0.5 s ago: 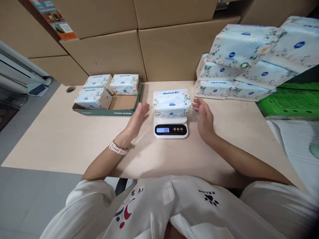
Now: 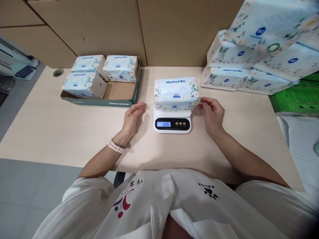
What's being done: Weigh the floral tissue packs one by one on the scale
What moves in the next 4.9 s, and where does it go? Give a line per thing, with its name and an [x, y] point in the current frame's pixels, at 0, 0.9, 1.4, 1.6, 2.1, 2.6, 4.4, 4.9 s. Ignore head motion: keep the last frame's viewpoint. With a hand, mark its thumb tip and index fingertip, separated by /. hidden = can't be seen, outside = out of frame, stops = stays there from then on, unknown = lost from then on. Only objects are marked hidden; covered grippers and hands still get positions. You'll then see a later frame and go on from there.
left hand: [144, 110]/[144, 105] [144, 110]/[145, 106] [144, 111]/[145, 106] [144, 111]/[145, 107] [144, 111]/[145, 107] [144, 111]/[145, 107] [114, 65]/[107, 58] outside/[235, 18]
right hand: [202, 104]/[200, 100] [202, 106]/[198, 104] [201, 106]/[198, 104] [201, 106]/[198, 104] [201, 106]/[198, 104] [201, 106]/[197, 104] [222, 72]/[225, 63] unknown

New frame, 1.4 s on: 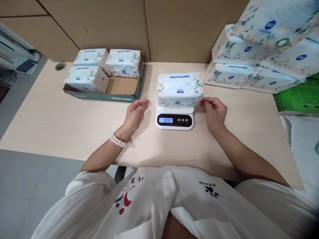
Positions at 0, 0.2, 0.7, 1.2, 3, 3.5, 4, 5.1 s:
floral tissue pack: [278, 19] [278, 19] [278, 19] [278, 19] [278, 19] [278, 19] [260, 25] [180, 89]
left hand: [146, 106]/[147, 101] [146, 106]/[147, 102] [146, 106]/[148, 101] [147, 106]/[148, 102] [118, 56]/[110, 49] outside/[244, 9] [211, 47]/[223, 50] [149, 101]/[150, 98]
right hand: [205, 103]/[201, 100] [204, 103]/[201, 100] [204, 103]/[201, 100] [204, 103]/[201, 100] [228, 67]/[231, 58] unknown

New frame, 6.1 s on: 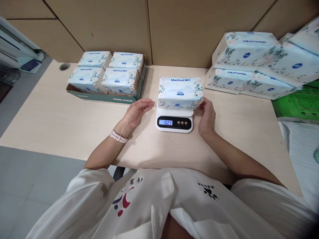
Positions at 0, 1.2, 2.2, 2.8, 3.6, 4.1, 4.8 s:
floral tissue pack: [180, 93] [180, 93] [178, 87] [118, 47] [119, 45] stops
floral tissue pack: [245, 50] [245, 50] [245, 50] [245, 50] [238, 52] [198, 74] [178, 94]
right hand: [210, 101]/[198, 97] [210, 100]/[198, 103] [189, 102]/[187, 92] [133, 61]/[138, 53] [271, 61]/[261, 59] [218, 87]/[214, 72] [213, 101]/[203, 95]

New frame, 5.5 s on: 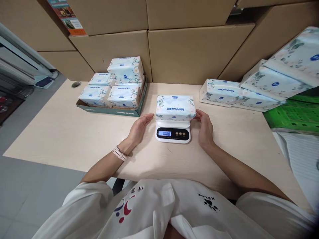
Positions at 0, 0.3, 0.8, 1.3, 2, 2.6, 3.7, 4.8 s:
floral tissue pack: [175, 108] [175, 108] [175, 108] [175, 108] [175, 108] [175, 108] [118, 86] [120, 83]
left hand: [147, 117]/[152, 116] [147, 117]/[152, 116] [148, 118]/[152, 117] [148, 118]/[152, 117] [149, 118]/[152, 117] [149, 119]/[152, 117] [115, 94]/[96, 78] [211, 76]/[207, 78]
right hand: [204, 114]/[195, 110] [204, 113]/[195, 110] [203, 114]/[194, 111] [203, 113]/[194, 111] [204, 114]/[195, 112] [204, 114]/[195, 113] [132, 97]/[135, 89] [242, 100]/[238, 96]

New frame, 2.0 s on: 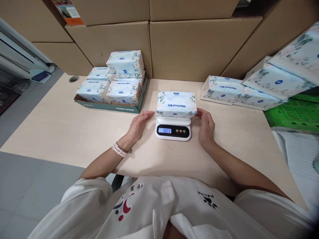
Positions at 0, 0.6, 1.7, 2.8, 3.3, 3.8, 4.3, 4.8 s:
floral tissue pack: [176, 104] [176, 104] [118, 81] [120, 78] stops
floral tissue pack: [222, 90] [222, 90] [222, 90] [224, 88] [223, 89] [222, 86] [216, 91] [179, 101]
left hand: [149, 115]/[152, 113] [149, 115]/[152, 113] [115, 89]/[94, 72] [213, 72]/[209, 75] unknown
right hand: [205, 111]/[196, 109] [205, 111]/[196, 110] [132, 92]/[135, 84] [244, 98]/[240, 93] [243, 98]/[243, 93] [241, 97]/[236, 93] [247, 93]/[236, 85] [201, 109]/[197, 92]

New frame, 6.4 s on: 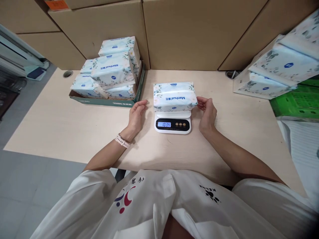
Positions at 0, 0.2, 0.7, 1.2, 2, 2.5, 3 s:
right hand: [213, 96]/[195, 98] [212, 96]/[195, 99] [207, 97]/[195, 100] [203, 99]/[195, 100] [210, 101]/[197, 104] [209, 102]/[197, 103] [202, 104]/[192, 101]

